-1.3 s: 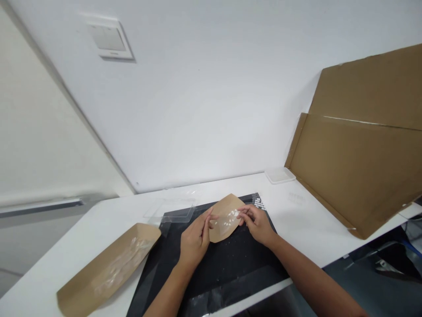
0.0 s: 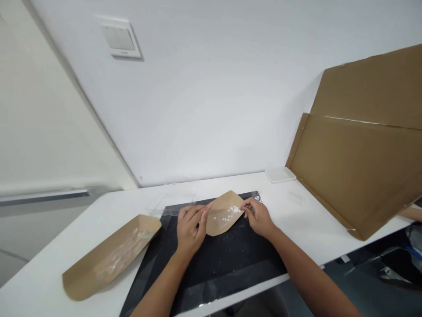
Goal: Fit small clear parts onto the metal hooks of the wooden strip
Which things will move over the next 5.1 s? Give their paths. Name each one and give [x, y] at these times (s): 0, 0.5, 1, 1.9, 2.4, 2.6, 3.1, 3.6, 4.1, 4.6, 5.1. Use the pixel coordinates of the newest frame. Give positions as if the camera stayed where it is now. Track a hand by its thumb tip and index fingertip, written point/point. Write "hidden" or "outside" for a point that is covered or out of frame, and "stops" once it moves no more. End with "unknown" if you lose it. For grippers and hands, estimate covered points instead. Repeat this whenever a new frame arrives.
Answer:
black nail file: hidden hidden hidden hidden hidden [190, 247] [190, 247] [186, 240] [180, 232] [221, 199] [234, 214]
left hand: [205, 212]/[213, 205] [206, 214]/[214, 205] [204, 214]/[212, 205] [208, 214]/[215, 205] [184, 222]/[178, 203] [175, 236]/[161, 228] [184, 238]/[167, 245] [181, 243]/[176, 248] [175, 237]/[171, 244] [214, 208]/[214, 204] [220, 221]/[223, 220]
right hand: [244, 207]/[241, 208] [252, 197]/[251, 197] [254, 198]/[250, 195] [250, 204]/[244, 207] [248, 204]/[243, 204] [245, 207]/[240, 205] [244, 207]/[241, 207] [242, 211]/[239, 212] [240, 212]/[238, 213] [240, 213]/[240, 211] [239, 212]/[241, 214]

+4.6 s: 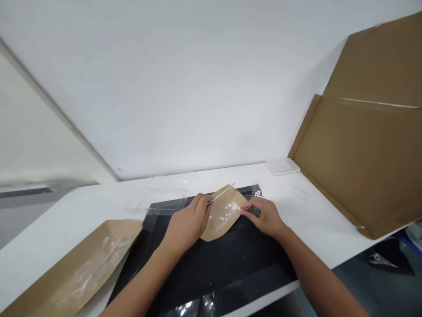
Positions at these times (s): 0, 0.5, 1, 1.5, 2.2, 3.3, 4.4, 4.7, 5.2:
black nail file: [219, 195] [234, 212] [230, 210] [215, 201] [215, 201] [217, 203] stops
small clear plastic nail tip: [240, 210] [237, 213] [236, 209] [221, 197] [220, 200] [220, 202] [222, 199] stops
left hand: [210, 207]/[210, 201] [218, 222]/[221, 219] [218, 219]/[220, 218] [208, 213]/[212, 207] [207, 213]/[211, 205] [209, 216]/[213, 211] stops
right hand: [241, 212]/[242, 210] [240, 213]/[243, 215] [239, 211]/[237, 215] [226, 197]/[227, 204] [222, 200]/[223, 207] [226, 198]/[227, 204] stops

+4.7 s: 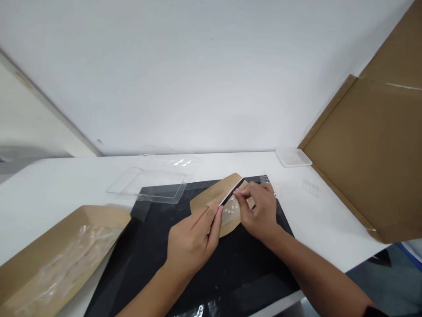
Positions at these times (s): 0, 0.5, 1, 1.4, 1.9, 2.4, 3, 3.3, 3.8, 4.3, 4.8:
small clear plastic nail tip: [234, 193] [235, 192] [229, 198] [236, 191] [233, 194] [230, 198] [232, 196] [227, 204] [230, 197] [232, 193] [232, 190]

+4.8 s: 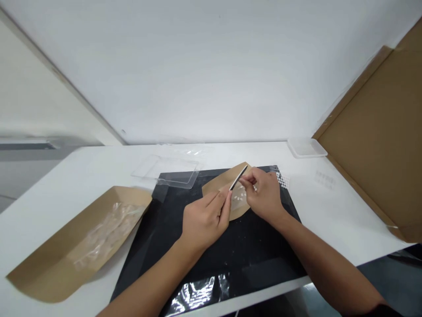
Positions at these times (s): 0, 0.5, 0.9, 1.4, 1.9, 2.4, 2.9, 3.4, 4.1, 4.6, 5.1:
black nail file: [233, 185] [232, 185] [234, 188] [233, 187] [234, 187] [235, 184] [241, 187] [239, 187] [244, 185] [243, 186] [240, 186]
small clear plastic nail tip: [241, 179] [233, 189] [237, 189] [242, 181] [243, 183] [243, 186] [240, 188] [239, 190] [237, 195] stops
right hand: [240, 184]/[242, 190] [236, 188]/[239, 194] [240, 186]/[243, 192] [242, 184]/[245, 191] [245, 181]/[247, 183] [244, 187]/[245, 182] [242, 188]/[247, 188] [243, 190]/[246, 192] [241, 193]/[243, 199] [239, 195]/[242, 197] [236, 199]/[240, 196]

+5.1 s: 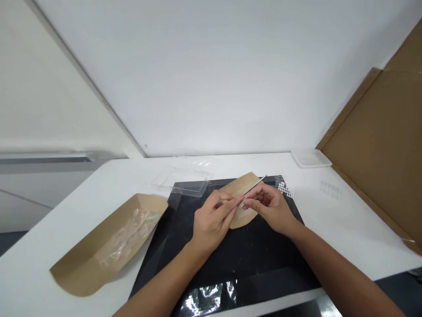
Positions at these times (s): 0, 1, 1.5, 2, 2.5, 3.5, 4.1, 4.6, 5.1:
black nail file: [247, 192] [244, 195] [243, 195] [243, 195] [243, 197] [240, 197] stops
small clear plastic nail tip: [244, 201] [246, 198] [251, 192] [249, 193] [248, 195] [248, 194] [250, 191] [248, 193] [247, 189]
left hand: [235, 204]/[244, 197] [244, 202]/[245, 197] [240, 201]/[245, 195] stops
right hand: [243, 203]/[247, 201] [250, 197]/[251, 204] [252, 194]/[253, 197] [252, 195]/[252, 202] [252, 194]/[251, 201] [250, 192]/[252, 199] [252, 190]/[253, 194] [251, 193]/[250, 198] [250, 193]/[247, 199]

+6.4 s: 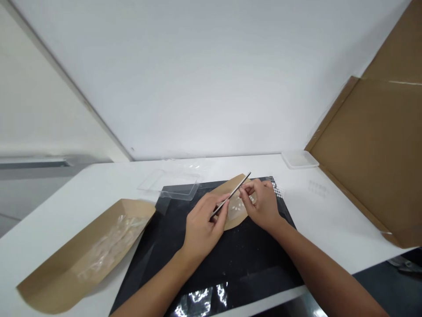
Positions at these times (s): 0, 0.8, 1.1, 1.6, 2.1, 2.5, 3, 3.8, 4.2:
small clear plastic nail tip: [240, 188] [256, 173] [253, 174] [253, 174] [252, 176] [251, 179] [248, 184] [240, 188] [238, 195]
right hand: [242, 190]/[242, 191] [264, 171]/[255, 174] [255, 176]/[252, 175] [256, 176]/[250, 175] [252, 178]/[249, 175] [252, 180]/[251, 182] [249, 186]/[246, 190] [241, 190]/[244, 199] [243, 193]/[242, 198]

